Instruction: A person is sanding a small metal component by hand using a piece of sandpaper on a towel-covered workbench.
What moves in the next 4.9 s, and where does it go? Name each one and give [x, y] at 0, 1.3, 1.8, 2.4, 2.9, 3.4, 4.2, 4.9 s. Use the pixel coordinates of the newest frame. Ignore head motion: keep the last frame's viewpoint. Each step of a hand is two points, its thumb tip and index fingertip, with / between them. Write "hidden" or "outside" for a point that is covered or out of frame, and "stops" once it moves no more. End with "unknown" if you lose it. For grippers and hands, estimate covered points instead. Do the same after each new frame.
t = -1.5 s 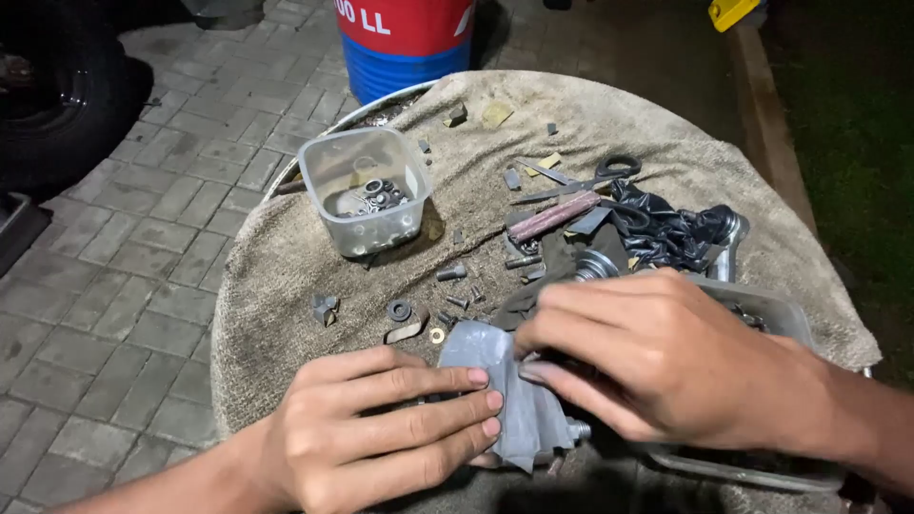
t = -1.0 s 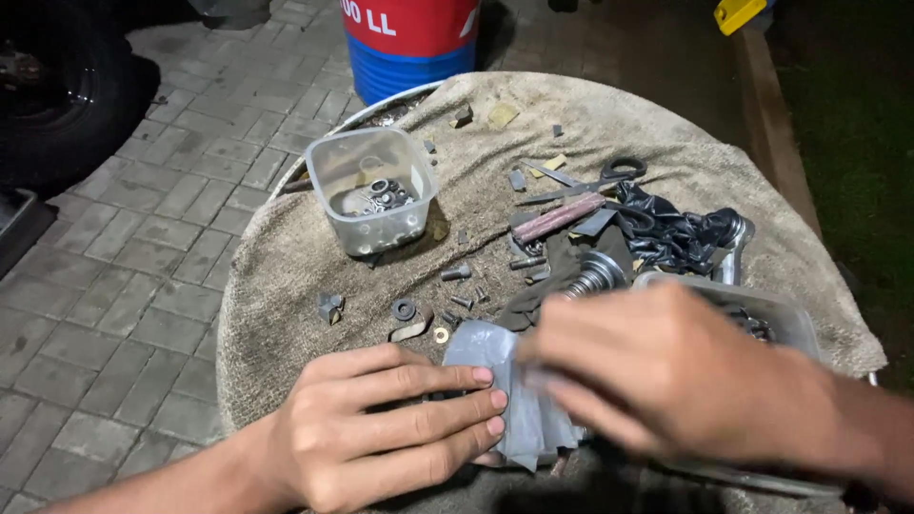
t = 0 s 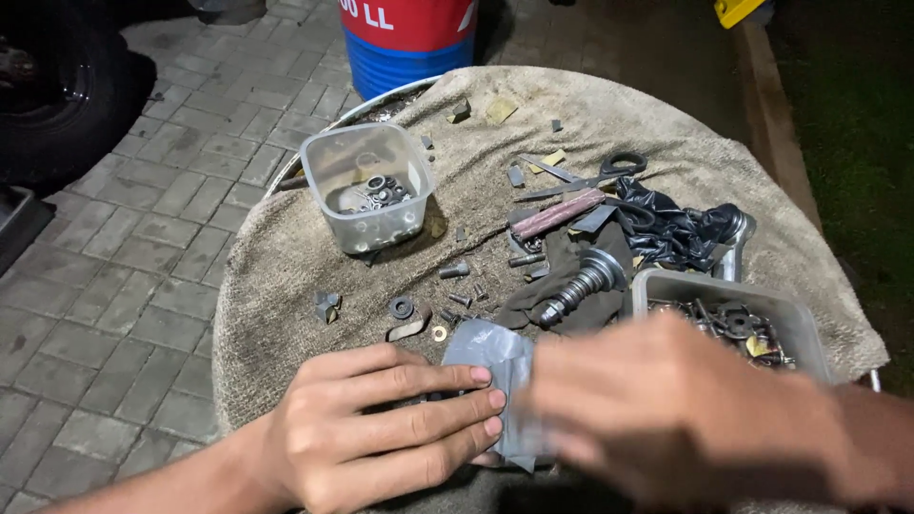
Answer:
grey sandpaper sheet: [500, 385] [501, 388] [500, 387] [519, 393] [516, 390] [510, 389] [517, 393] [509, 386]
right hand: [532, 430]/[506, 407] [538, 420]/[536, 417] [520, 433]/[545, 431] [523, 362]/[533, 358] [529, 357]/[534, 368] [538, 377]/[542, 389] [536, 375]/[537, 368] [512, 442]/[548, 444]

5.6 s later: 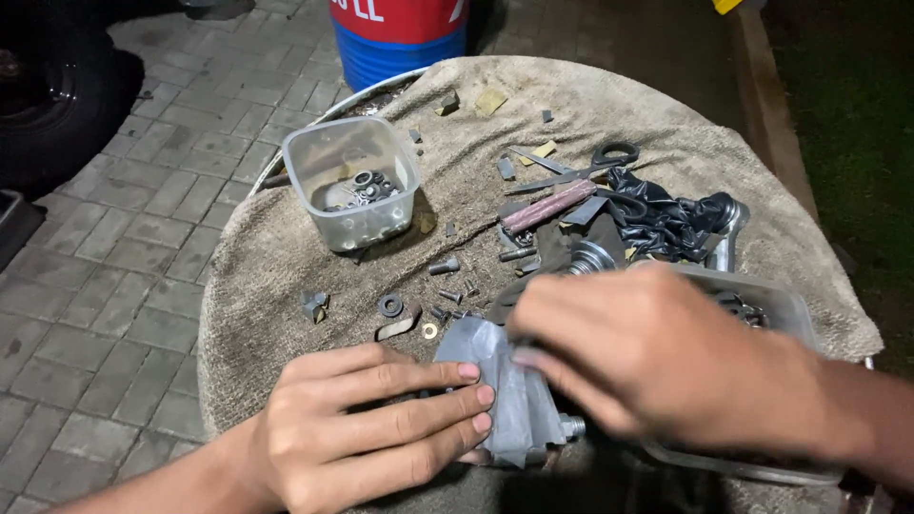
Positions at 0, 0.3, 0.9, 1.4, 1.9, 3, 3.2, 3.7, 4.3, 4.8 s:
small metal pin: [523, 344] [524, 337] [528, 323] [531, 311] [540, 347] [525, 360] [523, 362] [529, 344] [528, 390] [530, 368]
left hand: [472, 450]/[477, 434] [472, 448]/[477, 432] [468, 453]/[477, 432] [473, 450]/[478, 435] [470, 445]/[486, 425] [471, 463]/[503, 416] [468, 470]/[506, 416] [473, 467]/[490, 424] [478, 458]/[489, 427] [466, 467]/[488, 424]
right hand: [515, 352]/[532, 348] [517, 359]/[529, 361] [512, 418]/[546, 428] [524, 322]/[529, 307] [534, 364]/[523, 346] [516, 394]/[526, 385] [518, 370]/[528, 361] [519, 357]/[530, 338] [523, 408]/[534, 374] [532, 391]/[537, 386]

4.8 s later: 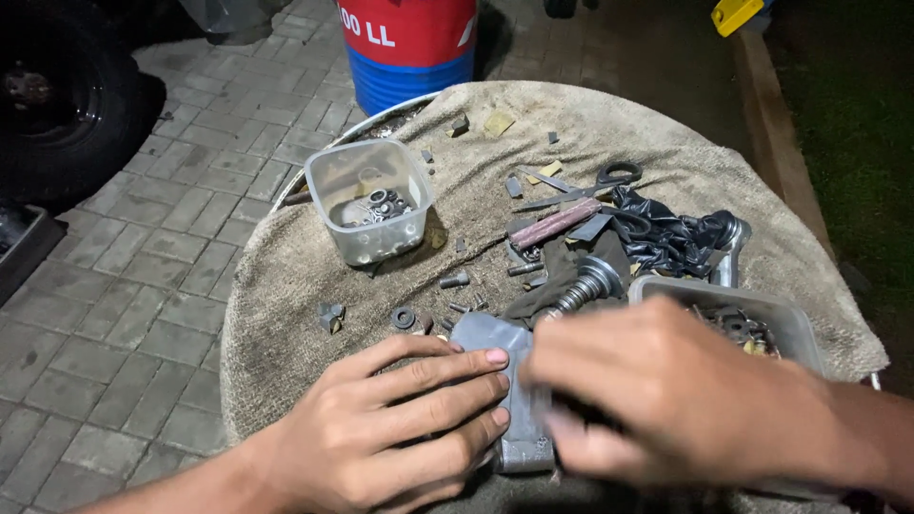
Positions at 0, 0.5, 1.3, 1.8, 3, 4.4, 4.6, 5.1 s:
small metal pin: [538, 374] [540, 355] [536, 348] [537, 357] hidden hidden hidden hidden
right hand: [540, 396]/[545, 391] [536, 374]/[530, 352] [535, 363]/[528, 338] [535, 371]/[529, 353] [531, 430]/[528, 422] [539, 372]/[522, 356] [534, 417]/[522, 415] [538, 420]/[515, 412]

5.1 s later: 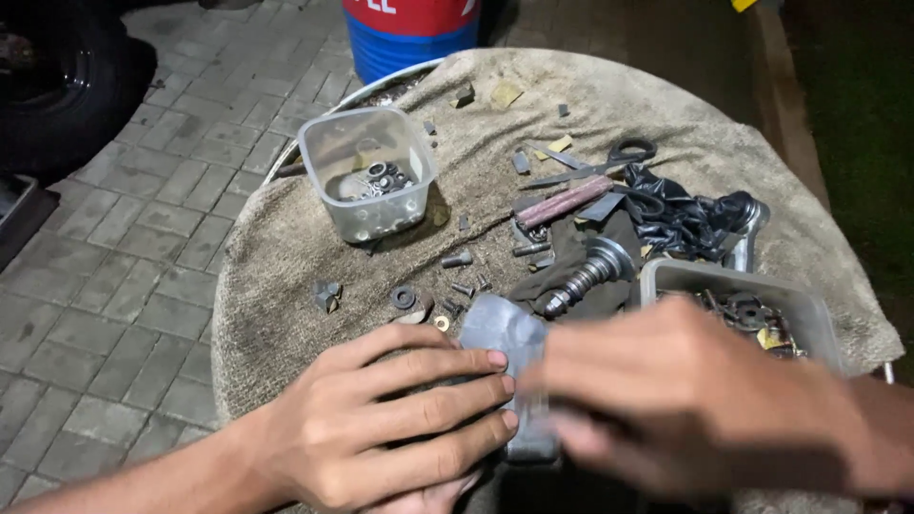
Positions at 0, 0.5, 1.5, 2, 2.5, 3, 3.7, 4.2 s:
right hand: [548, 411]/[522, 400] [546, 402]/[536, 404] [549, 388]/[534, 397] [549, 401]/[535, 402] [557, 400]/[542, 405] [555, 421]/[550, 420] [559, 392]/[578, 414] [556, 377]/[565, 385]

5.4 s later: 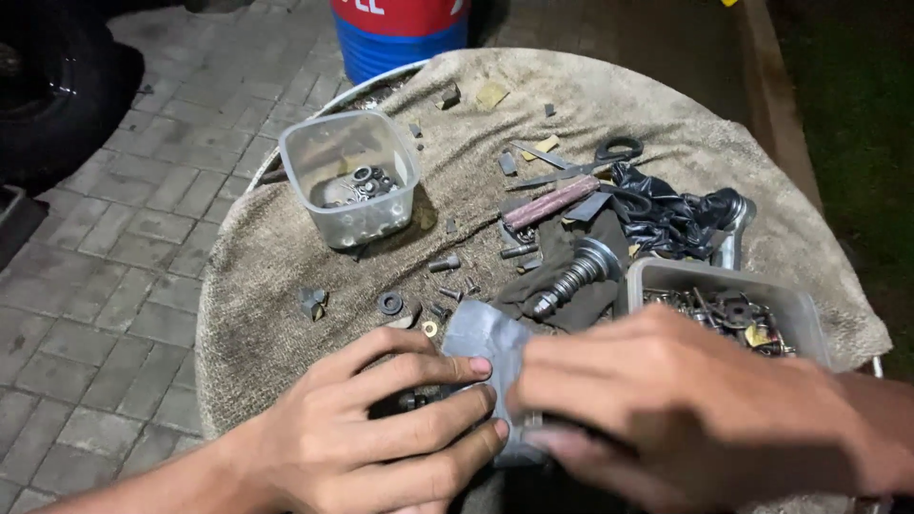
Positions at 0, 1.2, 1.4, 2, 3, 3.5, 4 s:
small metal pin: [533, 418] [524, 416] [522, 415] [521, 361] [518, 406] [523, 366] [517, 358]
cast metal housing: [483, 425] [476, 414] [472, 416] [476, 417] [467, 415] [469, 411] [461, 412]
left hand: [466, 477]/[501, 438] [478, 466]/[490, 450] [482, 455]/[488, 457] [468, 481]/[500, 444] [467, 471]/[487, 443] [458, 473]/[494, 442] [438, 492]/[490, 444]
right hand: [528, 447]/[535, 431] [522, 428]/[512, 411] [520, 435]/[530, 423] [511, 373]/[514, 356] [521, 425]/[524, 419] [517, 378]/[517, 354] [521, 371]/[517, 357]

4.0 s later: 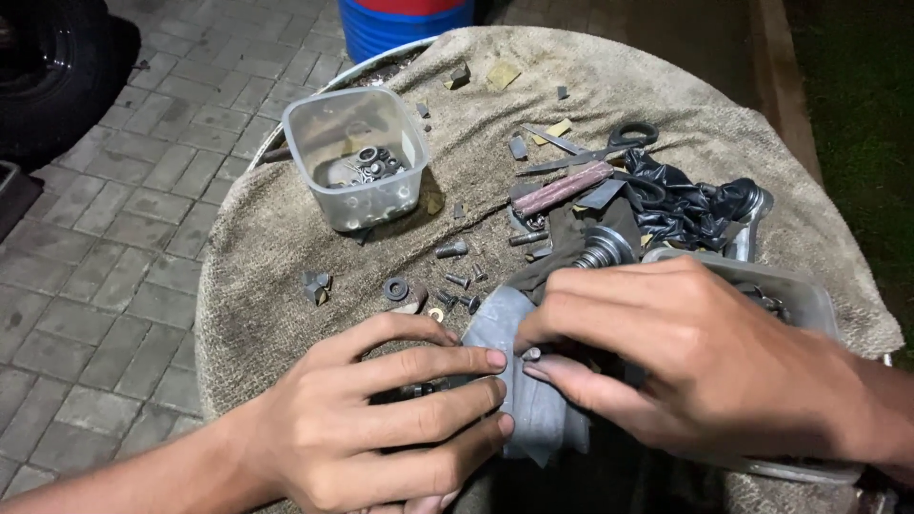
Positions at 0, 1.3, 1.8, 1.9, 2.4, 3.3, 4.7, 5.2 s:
small metal pin: [531, 353] [526, 399] [525, 418] [528, 341] [532, 350] [531, 419] hidden hidden
right hand: [535, 366]/[531, 351] [528, 414]/[523, 395] [525, 413]/[513, 395] [525, 362]/[526, 338] [526, 366]/[526, 349] [534, 442]/[517, 414] [534, 387]/[518, 380] [542, 419]/[547, 417]

